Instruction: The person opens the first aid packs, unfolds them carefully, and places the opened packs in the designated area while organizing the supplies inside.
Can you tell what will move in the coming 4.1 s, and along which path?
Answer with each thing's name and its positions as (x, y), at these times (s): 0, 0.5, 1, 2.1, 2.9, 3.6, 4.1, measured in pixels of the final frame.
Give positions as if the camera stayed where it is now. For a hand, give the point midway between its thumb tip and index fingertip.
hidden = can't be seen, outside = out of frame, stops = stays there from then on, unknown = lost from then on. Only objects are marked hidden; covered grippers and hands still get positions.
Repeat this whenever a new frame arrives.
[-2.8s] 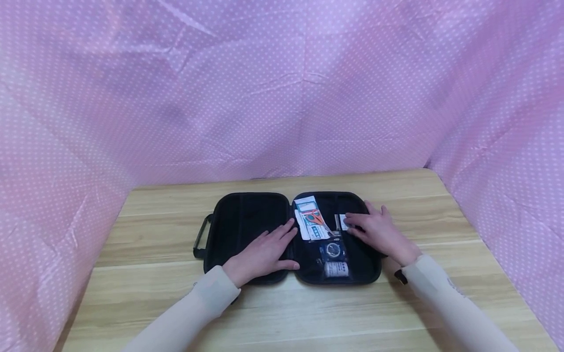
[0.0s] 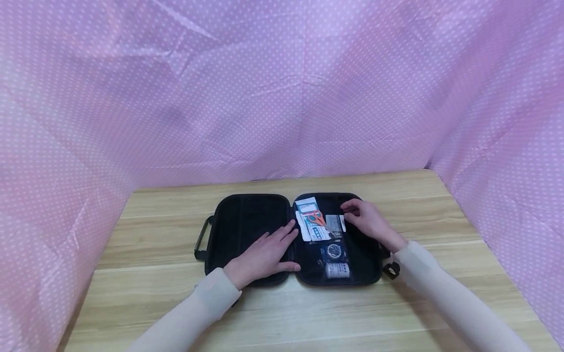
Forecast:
orange-handled scissors: (322, 221) (322, 221) (322, 221) (321, 218) (330, 213) (347, 212) (356, 211)
right hand: (342, 212) (344, 210) (342, 211) (313, 221) (323, 216) (342, 207) (355, 201)

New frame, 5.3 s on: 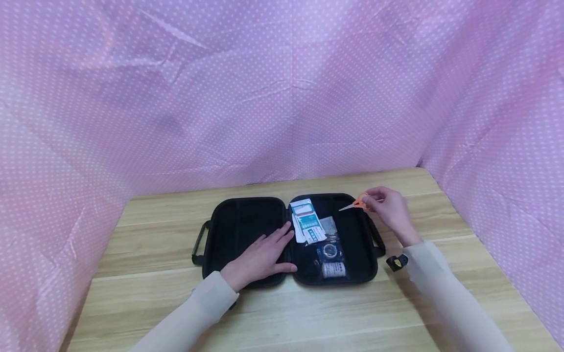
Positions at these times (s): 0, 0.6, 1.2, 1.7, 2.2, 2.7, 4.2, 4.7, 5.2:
orange-handled scissors: (355, 204) (346, 206) (339, 209) (334, 210) (332, 211) (330, 211) stops
right hand: (365, 196) (354, 201) (350, 202) (343, 207) (339, 209) (337, 209) (312, 229) (313, 234) (318, 227)

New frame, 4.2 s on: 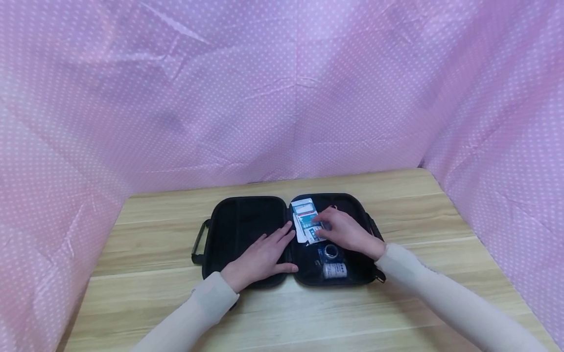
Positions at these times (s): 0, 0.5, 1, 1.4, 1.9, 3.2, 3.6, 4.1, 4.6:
small white and blue wipe packet: (316, 234) (315, 235) (319, 231) (329, 227) (339, 223) (346, 222) (344, 222) (336, 224) (333, 222)
right hand: (313, 229) (314, 234) (319, 228) (329, 223) (343, 221) (349, 220) (348, 219) (340, 222) (338, 219)

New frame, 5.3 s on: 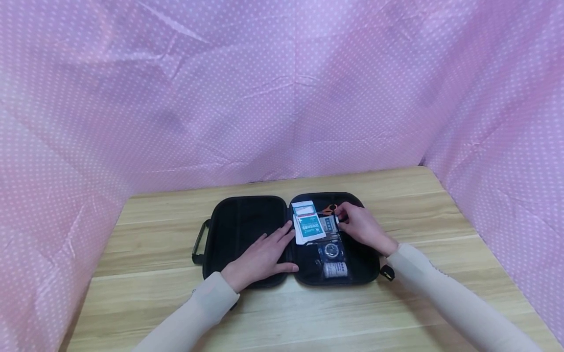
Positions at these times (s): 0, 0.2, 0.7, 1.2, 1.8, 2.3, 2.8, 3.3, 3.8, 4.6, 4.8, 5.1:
teal and white dressing pack: (308, 221) (308, 221) (308, 221) (308, 221) (308, 221) (308, 221) (309, 220) (305, 222) (301, 218) (278, 207) (271, 208) (251, 214)
right hand: (338, 220) (337, 220) (339, 218) (345, 220) (345, 236) (340, 245) unknown

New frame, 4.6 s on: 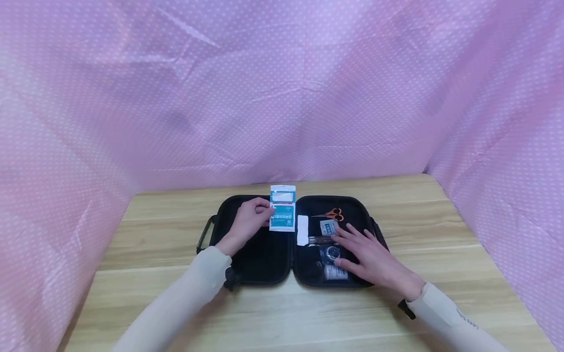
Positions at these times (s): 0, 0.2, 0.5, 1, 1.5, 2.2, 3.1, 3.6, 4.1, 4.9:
teal and white dressing pack: (282, 208) (275, 210) (255, 215) (235, 225) (223, 236) (228, 242) (248, 253) (260, 252) stops
left hand: (271, 210) (263, 210) (241, 214) (220, 224) (209, 236) (213, 244) (235, 253) (241, 254) stops
right hand: (332, 251) (330, 257) (330, 262) stops

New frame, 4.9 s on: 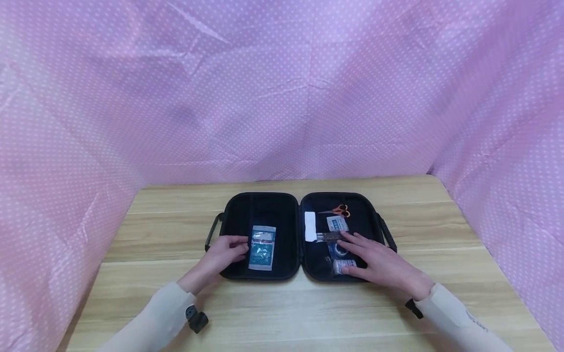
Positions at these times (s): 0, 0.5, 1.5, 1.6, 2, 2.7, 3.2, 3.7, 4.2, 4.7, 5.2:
white wrapped adhesive bandage: (310, 226) (310, 226) (310, 226) (310, 226) (312, 226) (313, 234) (314, 230) (312, 232) (289, 226) (256, 231) (234, 235)
left hand: (244, 246) (243, 244) (295, 231) (303, 231) (313, 233) (313, 243) (311, 240) (301, 230) (276, 220) (246, 216) (228, 223)
right hand: (340, 258) (348, 237) (345, 239) (346, 241) (346, 247) (346, 251) stops

